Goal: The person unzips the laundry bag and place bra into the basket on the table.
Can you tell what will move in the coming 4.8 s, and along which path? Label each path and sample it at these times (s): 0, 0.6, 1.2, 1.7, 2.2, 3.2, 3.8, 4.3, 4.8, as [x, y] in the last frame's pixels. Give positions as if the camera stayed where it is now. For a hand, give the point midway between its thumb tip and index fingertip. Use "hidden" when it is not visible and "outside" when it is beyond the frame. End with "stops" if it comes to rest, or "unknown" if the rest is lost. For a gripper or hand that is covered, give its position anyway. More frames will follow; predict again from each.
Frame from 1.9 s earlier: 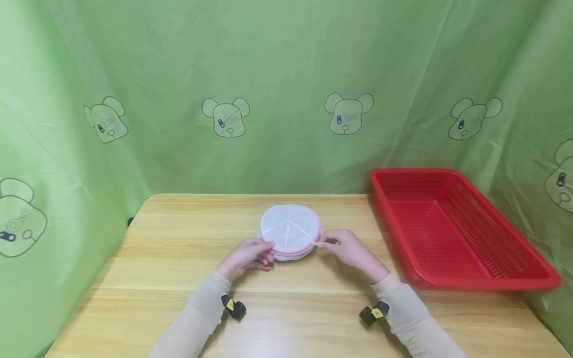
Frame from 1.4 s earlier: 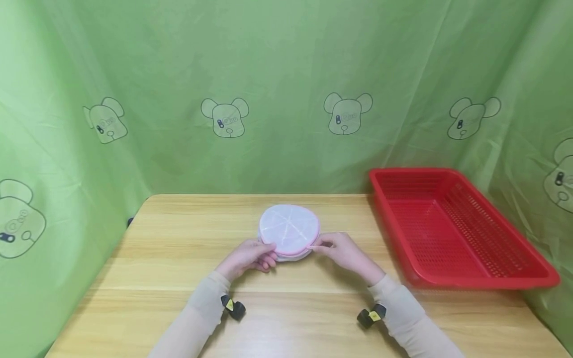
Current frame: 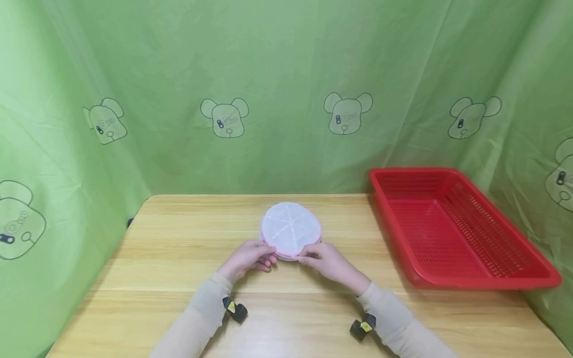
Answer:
right hand: [314, 260] [316, 258] [322, 252] [328, 246] [332, 244] [331, 247] [326, 252] [320, 254] [315, 257]

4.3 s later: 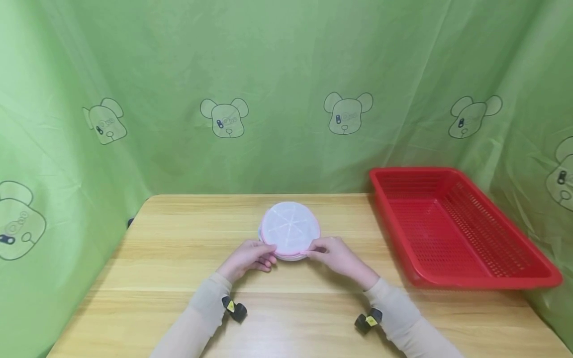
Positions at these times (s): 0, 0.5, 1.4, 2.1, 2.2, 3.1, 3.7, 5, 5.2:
right hand: [321, 254] [316, 257] [317, 258] [323, 253] [323, 253] [328, 250] [333, 248] [320, 255] [318, 256]

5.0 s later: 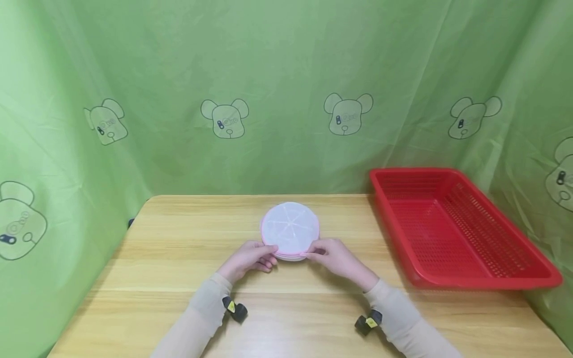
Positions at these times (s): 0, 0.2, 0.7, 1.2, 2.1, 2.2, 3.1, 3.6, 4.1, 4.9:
right hand: [320, 256] [319, 256] [317, 258] [318, 259] [325, 252] [326, 252] [332, 248] [333, 248] [332, 248] [322, 254]

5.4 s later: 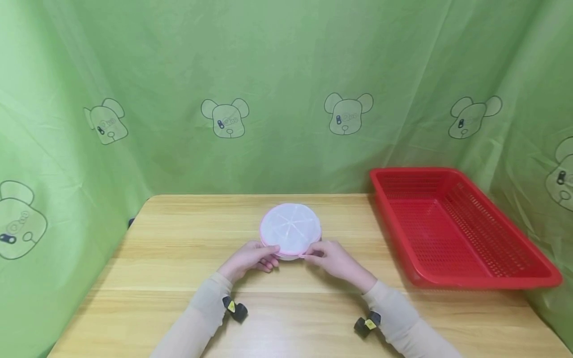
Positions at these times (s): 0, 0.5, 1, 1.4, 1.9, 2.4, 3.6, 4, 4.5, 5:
right hand: [318, 258] [317, 260] [319, 261] [322, 257] [328, 253] [331, 252] [327, 253] [323, 255] stops

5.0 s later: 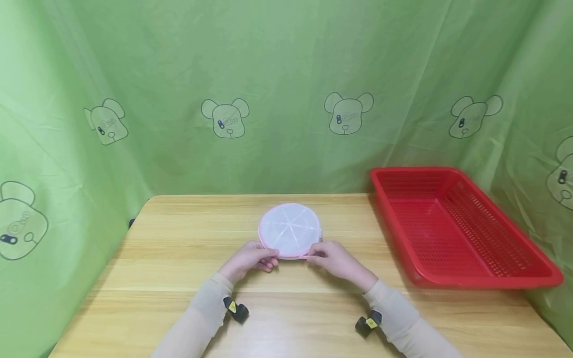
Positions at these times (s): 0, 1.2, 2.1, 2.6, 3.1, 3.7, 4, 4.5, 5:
left hand: [293, 255] [293, 256] [293, 255] [293, 256] [292, 256] [293, 256] [293, 256] [292, 251] [283, 246]
right hand: [321, 259] [329, 253] [333, 250] [337, 247] [339, 244] [341, 240] stops

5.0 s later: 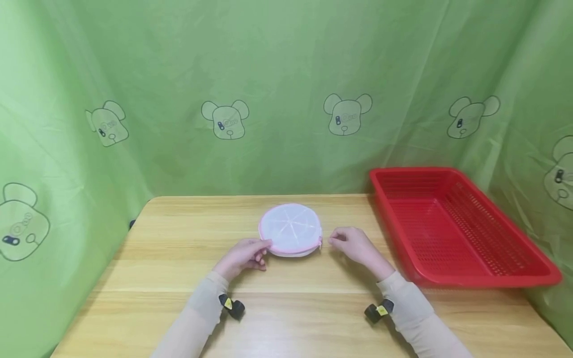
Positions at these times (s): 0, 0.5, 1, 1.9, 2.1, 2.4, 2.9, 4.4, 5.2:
left hand: [283, 246] [272, 226] [269, 219] [277, 224] [278, 224] [281, 226] [281, 225] [281, 231] [281, 231]
right hand: [343, 240] [341, 221] [317, 215] [296, 225] [295, 226] [294, 230] unknown

